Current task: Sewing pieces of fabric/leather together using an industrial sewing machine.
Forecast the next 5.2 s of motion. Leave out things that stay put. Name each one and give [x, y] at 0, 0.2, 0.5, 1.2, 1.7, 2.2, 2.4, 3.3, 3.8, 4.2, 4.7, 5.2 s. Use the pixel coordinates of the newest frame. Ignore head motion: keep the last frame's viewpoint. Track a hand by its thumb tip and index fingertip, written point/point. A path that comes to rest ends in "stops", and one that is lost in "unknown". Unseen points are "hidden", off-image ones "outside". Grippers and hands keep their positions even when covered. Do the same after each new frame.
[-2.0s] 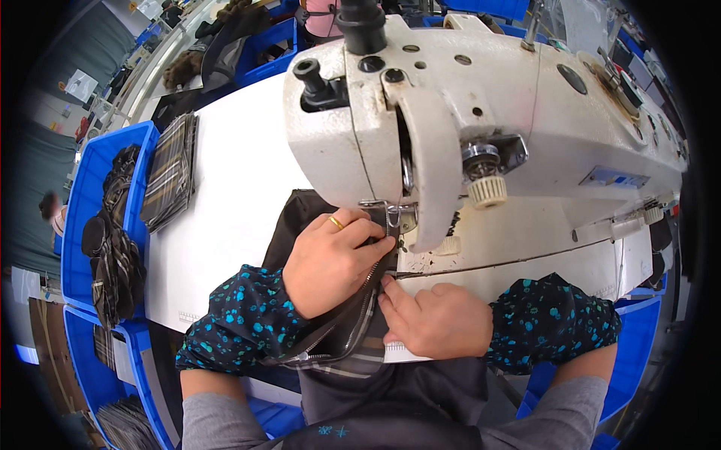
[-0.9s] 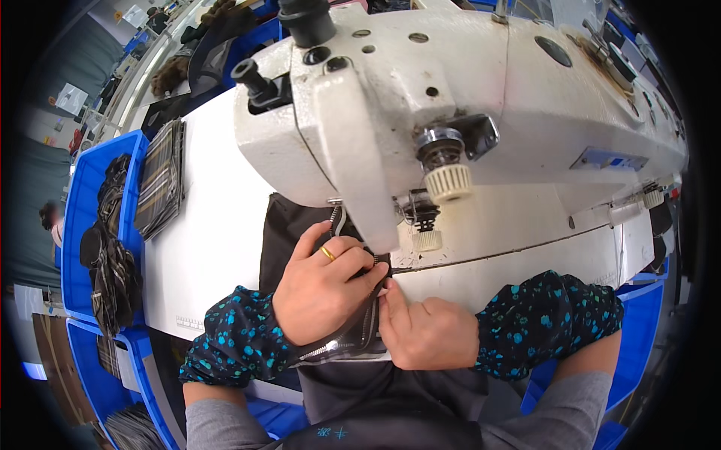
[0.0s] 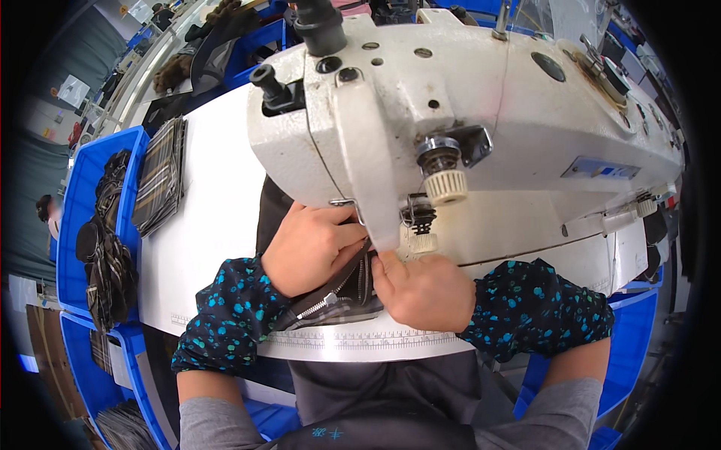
dark zippered fabric pouch: [320, 250] [320, 247] [322, 247] [322, 236] [322, 241] [322, 246] [323, 247] [312, 203] [310, 207] [308, 205] [310, 210] [298, 212]
left hand: [353, 246]/[362, 232] [348, 248]/[357, 222] [322, 217]/[319, 206] [367, 300]/[398, 272] [350, 307]/[365, 292] [370, 308]/[378, 292] [372, 308]/[379, 293] [350, 256]/[367, 231] [355, 259]/[372, 235] [350, 263]/[373, 235] [353, 262]/[374, 234] [355, 253]/[368, 224]
right hand: [393, 284]/[388, 265] [392, 270]/[375, 242] [389, 286]/[382, 275] [393, 307]/[395, 301] [396, 326]/[393, 312] [394, 334]/[392, 319] [394, 333]/[391, 320] [395, 276]/[381, 252] [389, 281]/[368, 264] [390, 281]/[365, 263] [389, 281]/[366, 265] [387, 272]/[389, 266]

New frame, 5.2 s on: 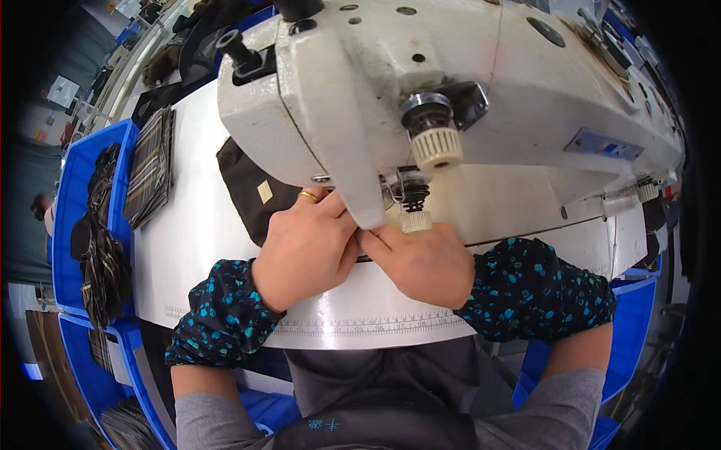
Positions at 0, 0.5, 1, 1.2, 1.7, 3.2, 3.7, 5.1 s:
dark zippered fabric pouch: [286, 196] [280, 199] [279, 197] [279, 205] [278, 217] [281, 226] [281, 221] [286, 213]
left hand: [347, 236]/[359, 205] [350, 241]/[359, 205] [333, 229]/[353, 204] [340, 234]/[358, 208] [347, 240]/[362, 207] [349, 244]/[362, 215] [337, 245]/[353, 219] [337, 248]/[351, 219]
right hand: [380, 255]/[382, 249] [381, 250]/[384, 246] [381, 251]/[372, 235] [380, 255]/[369, 234] [383, 250]/[382, 242] [384, 268]/[380, 251] [383, 270]/[384, 257] [385, 270]/[377, 251]

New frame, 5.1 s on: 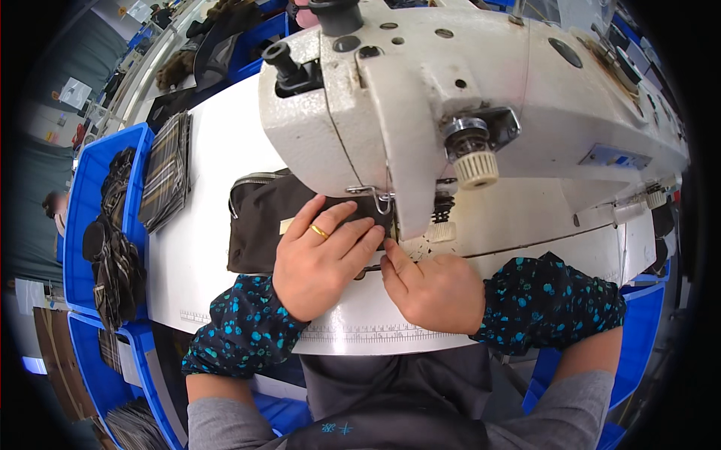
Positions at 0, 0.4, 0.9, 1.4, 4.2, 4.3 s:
dark zippered fabric pouch: [306, 220] [307, 222] [295, 213] [298, 211] [349, 295] [351, 295]
left hand: [357, 255]/[371, 228] [366, 258]/[380, 239] [362, 230]/[379, 213] [360, 236]/[376, 220] [378, 247]/[385, 227] [381, 247]/[386, 226]
right hand: [403, 278]/[395, 259] [401, 282]/[393, 263] [399, 267]/[386, 239] [399, 271]/[381, 236] [406, 304]/[407, 287] [409, 306]/[410, 287]

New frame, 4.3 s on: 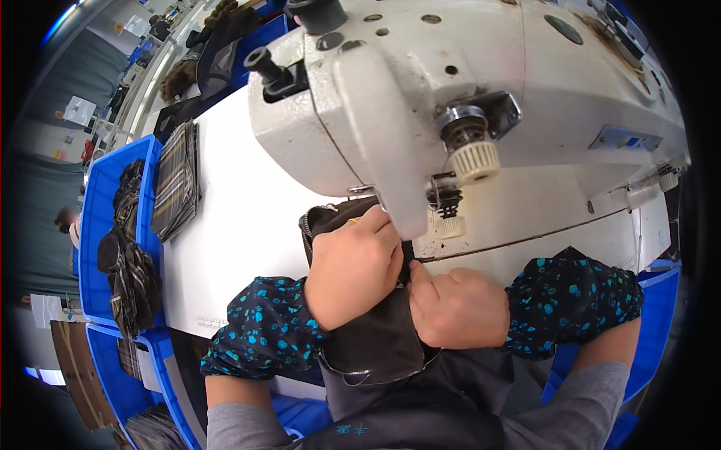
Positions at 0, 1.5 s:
dark zippered fabric pouch: [366, 295] [350, 283]
left hand: [394, 244]/[399, 223] [361, 355]/[365, 346]
right hand: [425, 303]/[425, 284] [416, 366]/[402, 356]

